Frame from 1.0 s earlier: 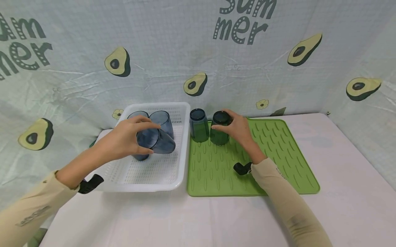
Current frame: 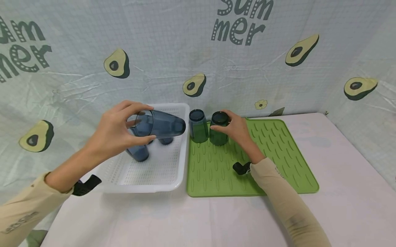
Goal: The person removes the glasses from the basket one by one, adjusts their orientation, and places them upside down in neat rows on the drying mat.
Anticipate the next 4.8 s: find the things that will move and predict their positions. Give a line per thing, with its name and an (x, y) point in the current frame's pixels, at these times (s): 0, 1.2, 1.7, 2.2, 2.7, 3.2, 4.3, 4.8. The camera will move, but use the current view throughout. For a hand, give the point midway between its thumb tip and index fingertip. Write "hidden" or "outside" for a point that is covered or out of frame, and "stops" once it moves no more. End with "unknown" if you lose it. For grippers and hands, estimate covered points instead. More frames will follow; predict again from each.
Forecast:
translucent blue drinking glass: (159, 124) (175, 126) (180, 125) (186, 128) (186, 125) (184, 125) (209, 119) (222, 121)
left hand: (152, 126) (167, 128) (167, 127) (172, 131) (176, 132) (175, 132) (163, 121) (138, 123)
right hand: (213, 119) (193, 127) (196, 128) (205, 121) (192, 117) (185, 118) (208, 105) (220, 111)

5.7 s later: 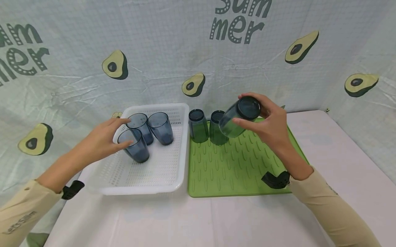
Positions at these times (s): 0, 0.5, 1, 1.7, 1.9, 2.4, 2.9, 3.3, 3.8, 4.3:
translucent blue drinking glass: (239, 117) (243, 117) (243, 118) (241, 119) (240, 120) (242, 120) (245, 122) (245, 121) (245, 123) (241, 128)
left hand: (129, 132) (132, 137) (135, 138) (135, 142) stops
right hand: (236, 108) (239, 107) (239, 109) (237, 109) (236, 109) (238, 110) (240, 112) (240, 111) (239, 113) (234, 118)

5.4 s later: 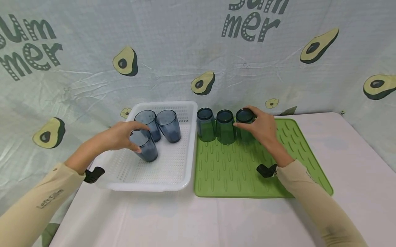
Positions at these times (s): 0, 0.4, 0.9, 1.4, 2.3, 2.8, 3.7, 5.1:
left hand: (143, 141) (143, 141) (144, 141) (143, 141) (144, 141) (143, 141) (142, 141) (133, 139)
right hand: (236, 116) (236, 115) (236, 113) (237, 114) (237, 113) (243, 114) stops

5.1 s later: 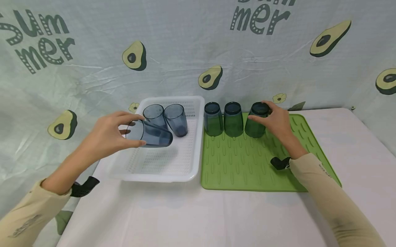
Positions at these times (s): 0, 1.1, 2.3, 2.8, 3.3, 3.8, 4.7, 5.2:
translucent blue drinking glass: (149, 134) (165, 128) (191, 129) (199, 127) (202, 122) (209, 123) (227, 121) (230, 122)
left hand: (143, 132) (149, 127) (166, 127) (172, 125) (174, 120) (182, 124) (154, 120) (155, 114)
right hand: (252, 110) (252, 108) (221, 126) (217, 119) (221, 112) (223, 113) (234, 113) (234, 113)

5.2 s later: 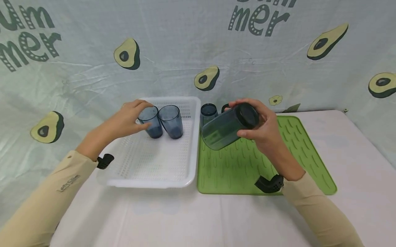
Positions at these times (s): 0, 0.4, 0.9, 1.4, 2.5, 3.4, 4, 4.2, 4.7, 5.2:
translucent blue drinking glass: (230, 126) (227, 126) (227, 135) (226, 137) (224, 138) (223, 139) (220, 140) stops
right hand: (234, 118) (229, 119) (226, 127) (224, 128) (221, 131) (218, 131) (214, 133) stops

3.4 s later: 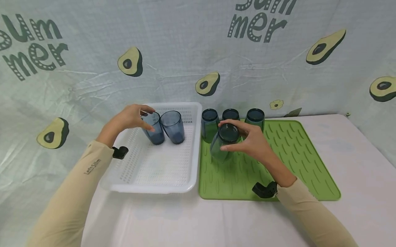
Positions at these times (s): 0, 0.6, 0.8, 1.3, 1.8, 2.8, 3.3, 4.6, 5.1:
translucent blue drinking glass: (224, 143) (221, 144) (220, 145) (220, 145) (218, 145) (214, 148) (213, 146) stops
right hand: (219, 135) (215, 137) (214, 137) (214, 136) (212, 137) (206, 140) (205, 139) (203, 136) (204, 135)

